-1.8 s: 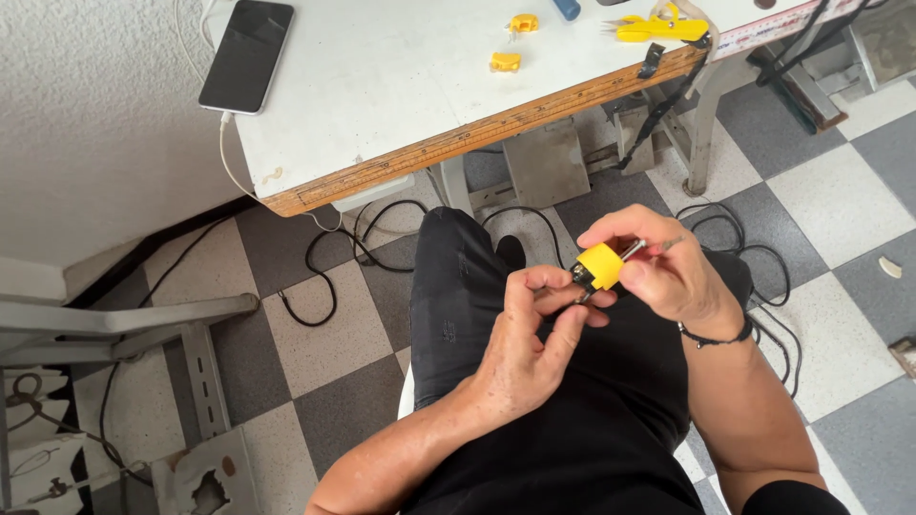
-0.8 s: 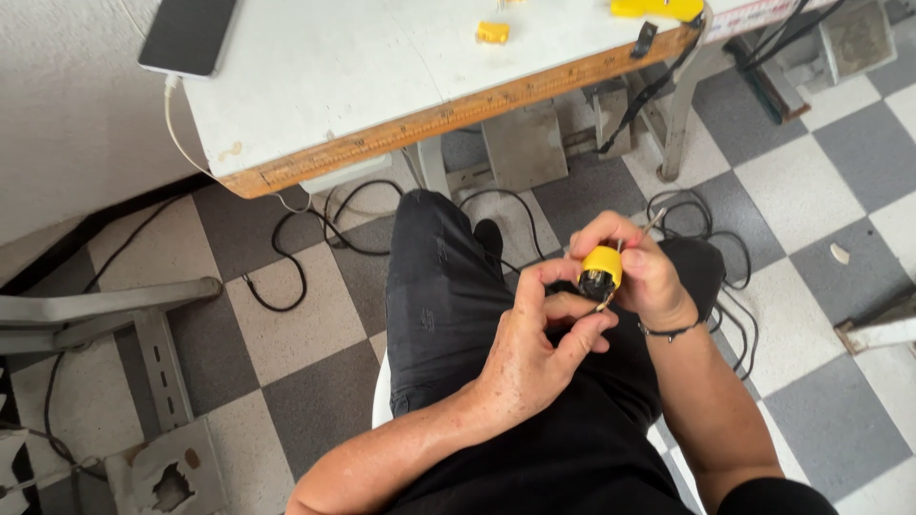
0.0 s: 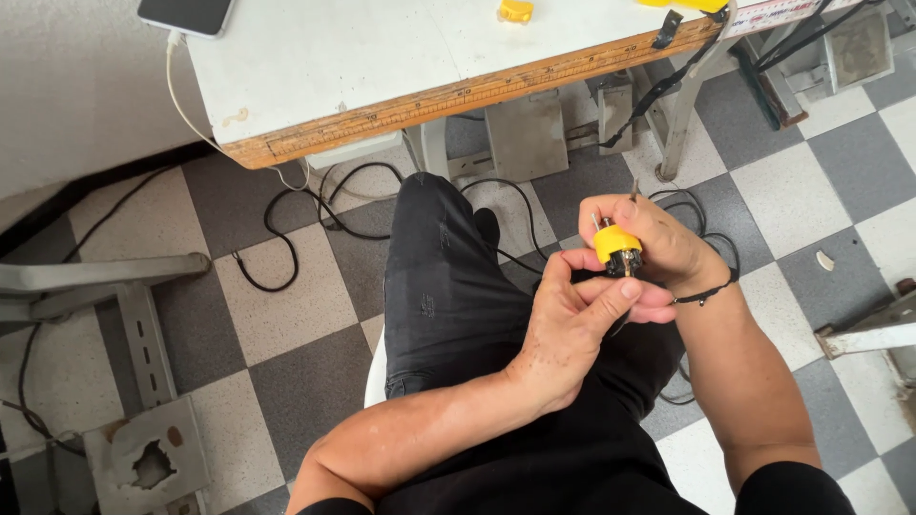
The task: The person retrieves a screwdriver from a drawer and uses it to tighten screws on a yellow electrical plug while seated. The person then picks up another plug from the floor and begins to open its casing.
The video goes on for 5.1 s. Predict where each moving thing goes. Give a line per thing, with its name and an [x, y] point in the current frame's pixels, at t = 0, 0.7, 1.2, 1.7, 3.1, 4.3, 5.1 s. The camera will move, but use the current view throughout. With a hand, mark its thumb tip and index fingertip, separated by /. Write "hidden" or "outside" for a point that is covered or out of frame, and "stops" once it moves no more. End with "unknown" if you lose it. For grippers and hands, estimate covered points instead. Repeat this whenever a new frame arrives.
yellow electrical plug: [618, 248] [656, 248] [650, 256] [632, 252] [619, 248] [625, 299] [607, 281]
red-handled screwdriver: [634, 196] [715, 221] [716, 241] [696, 248] [680, 255] [676, 330] [664, 287]
black power cable: [530, 222] [537, 226] [539, 225] [536, 220] [536, 210] [564, 230] [538, 225]
left hand: [633, 279]/[609, 266] [639, 293]/[633, 267] [642, 265]/[642, 277] [610, 255]/[596, 247] [593, 255]/[583, 249] [589, 300]/[580, 298] [588, 295]/[582, 291]
right hand: [616, 201]/[596, 249] [691, 212]/[632, 239] [682, 223]/[641, 237] [666, 227]/[631, 234] [645, 232]/[615, 219] [610, 313]/[681, 280] [634, 269]/[600, 254]

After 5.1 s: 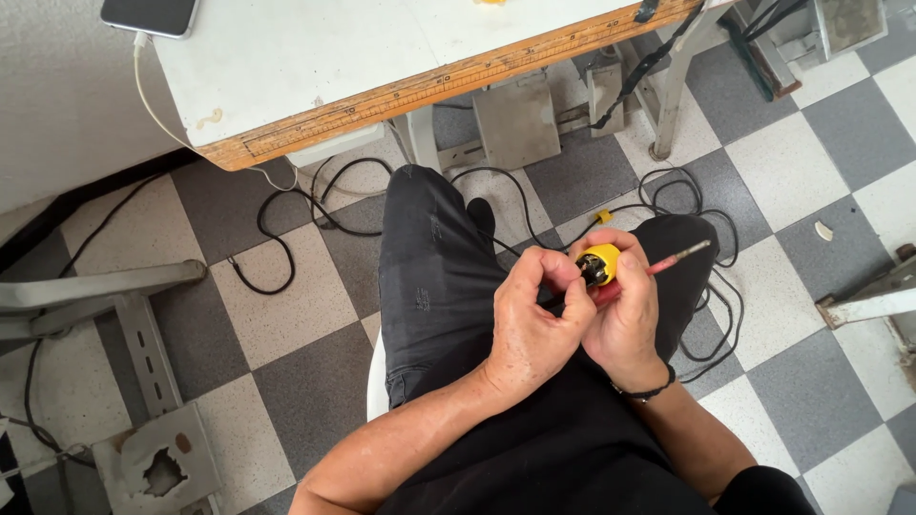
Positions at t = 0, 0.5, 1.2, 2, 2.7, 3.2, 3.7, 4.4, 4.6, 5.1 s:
yellow electrical plug: [598, 265] [598, 266] [565, 260] [569, 268] [566, 268] [566, 267] [604, 281] [604, 290] [601, 292] [608, 282]
red-handled screwdriver: [655, 267] [663, 265] [624, 241] [626, 260] [624, 253] [617, 246] [665, 266] [671, 273] [673, 279] [677, 281]
black power cable: [525, 212] [520, 211] [505, 209] [511, 213] [511, 212] [514, 210] [515, 211] [513, 211] [516, 212] [521, 211]
left hand: [579, 281]/[573, 276] [579, 287]/[572, 276] [537, 264]/[529, 256] [545, 275]/[547, 266] [543, 279]/[543, 268] [543, 280]/[543, 270] [587, 301]/[585, 291] [594, 310]/[574, 302] [594, 310]/[576, 303] [586, 299]/[585, 324]
right hand: [624, 252]/[590, 238] [627, 250]/[595, 239] [577, 229]/[562, 241] [595, 243]/[562, 253] [590, 241]/[558, 251] [585, 238]/[554, 255] [651, 261]/[593, 259] [654, 271]/[596, 269] [641, 278]/[594, 270] [644, 272]/[598, 259]

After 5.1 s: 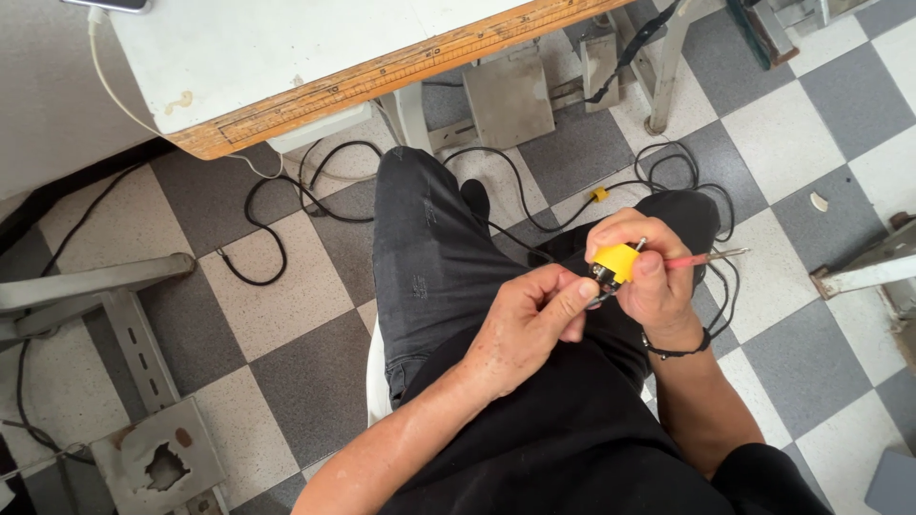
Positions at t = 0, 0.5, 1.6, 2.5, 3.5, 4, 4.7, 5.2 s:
yellow electrical plug: [614, 265] [611, 264] [592, 288] [571, 299] [561, 295] [549, 288] [513, 268] [512, 266]
red-handled screwdriver: [686, 262] [681, 279] [644, 323] [600, 349] [600, 341] [585, 307] [568, 268] [541, 266]
black power cable: [521, 193] [522, 191] [534, 191] [542, 190] [542, 190] [532, 192] stops
left hand: [592, 283]/[591, 309] [589, 283]/[591, 285] [569, 295]/[563, 301] [558, 296]/[548, 298] [572, 337]/[569, 268] [556, 319]/[559, 265] [513, 283]/[517, 253] [514, 283]/[516, 255]
right hand: [651, 253]/[603, 240] [639, 268]/[609, 241] [593, 307]/[592, 268] [568, 319]/[567, 282] [560, 315]/[559, 283] [556, 302]/[577, 265] [585, 277]/[582, 261] [570, 263]/[556, 257]

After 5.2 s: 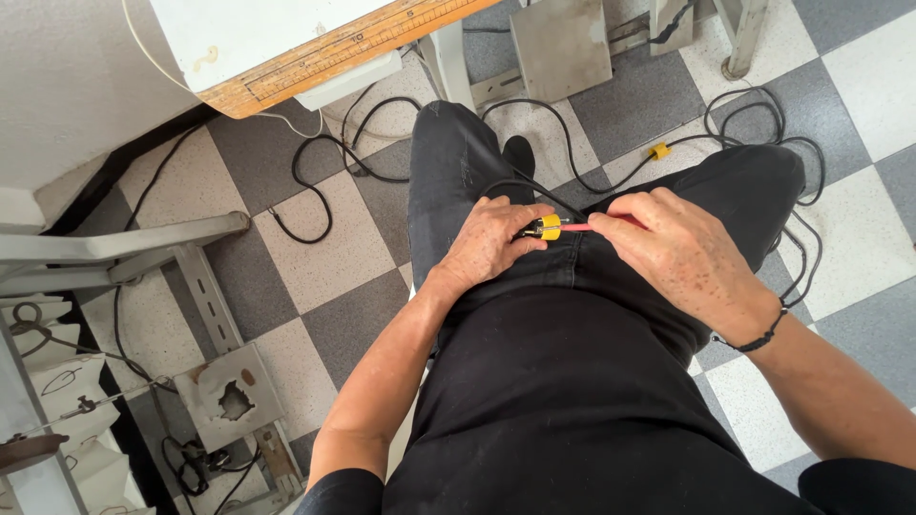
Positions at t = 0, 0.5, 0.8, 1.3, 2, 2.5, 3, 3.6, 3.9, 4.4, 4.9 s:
yellow electrical plug: [548, 227] [548, 230] [545, 231] [543, 231] [541, 252] [533, 253] [535, 254] [541, 253] stops
red-handled screwdriver: [577, 227] [576, 227] [560, 228] [555, 234] [560, 255] [544, 254] [552, 253] [572, 260] [555, 258] [553, 253] [566, 252]
left hand: [549, 245]/[553, 215] [549, 248]/[551, 216] [549, 254]/[550, 214] [544, 255]/[544, 219] [532, 272]/[532, 244] [524, 270]/[520, 247] [525, 270]/[521, 251] [532, 272]/[530, 247] stops
right hand: [610, 225]/[594, 218] [613, 214]/[585, 218] [585, 224]/[582, 227] [577, 228]/[594, 244] [576, 259]/[566, 256] [572, 256]/[559, 254] [562, 250]/[560, 254] [580, 279]/[576, 258] [578, 269]/[578, 270] [559, 253]/[552, 251] [594, 267]/[573, 251]

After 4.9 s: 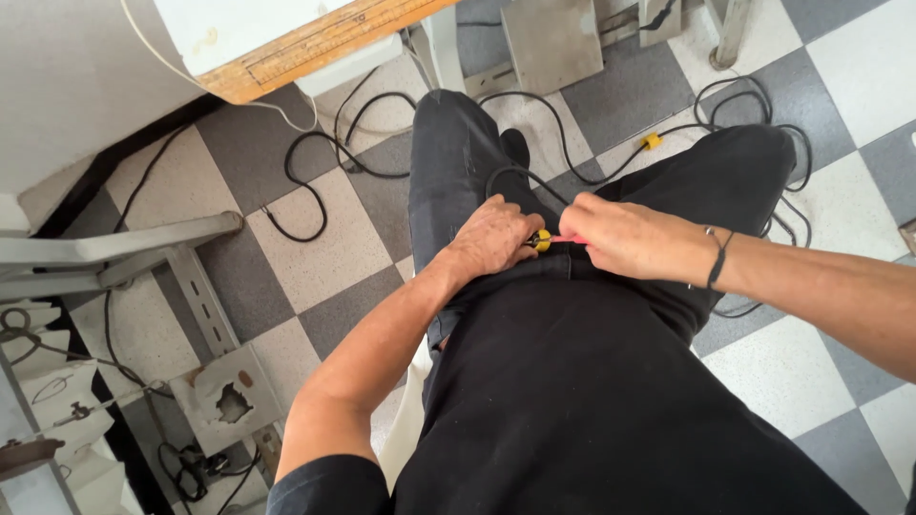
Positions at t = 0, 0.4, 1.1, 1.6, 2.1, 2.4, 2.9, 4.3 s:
right hand: [594, 252]/[572, 237] [573, 245]/[575, 246] [592, 258]/[578, 224] [593, 252]/[589, 245] [574, 252]/[584, 246] [573, 235]/[575, 243] [587, 245]/[580, 242] [597, 244]/[582, 238]

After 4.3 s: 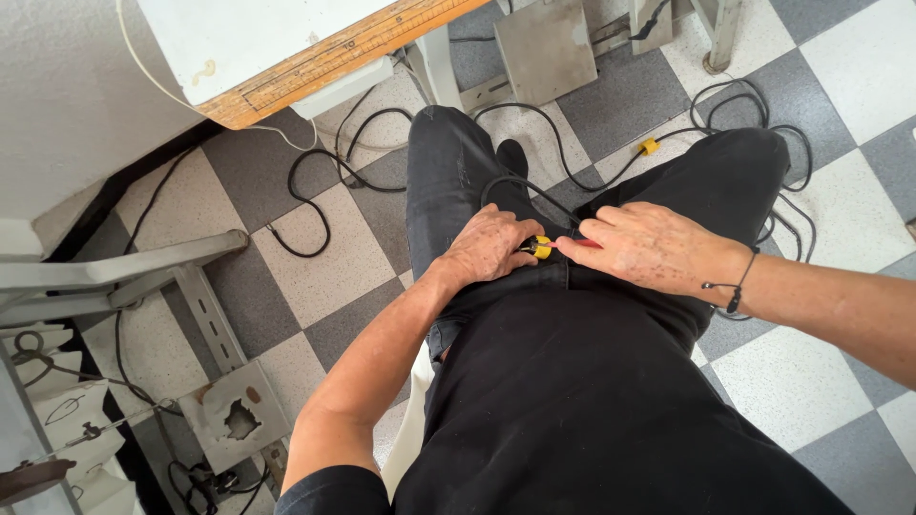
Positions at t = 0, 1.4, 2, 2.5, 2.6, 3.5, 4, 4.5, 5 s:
red-handled screwdriver: [575, 245] [564, 246] [559, 244] [555, 247] [557, 245] [558, 248] [562, 251] [577, 245] [583, 239]
right hand: [591, 248]/[575, 243] [586, 260]/[575, 240] [581, 251]/[600, 244] [575, 256]/[595, 248] [572, 261]/[593, 246] [595, 255]/[588, 246] [570, 264]/[574, 258] [578, 256]/[571, 243] [589, 250]/[591, 242]

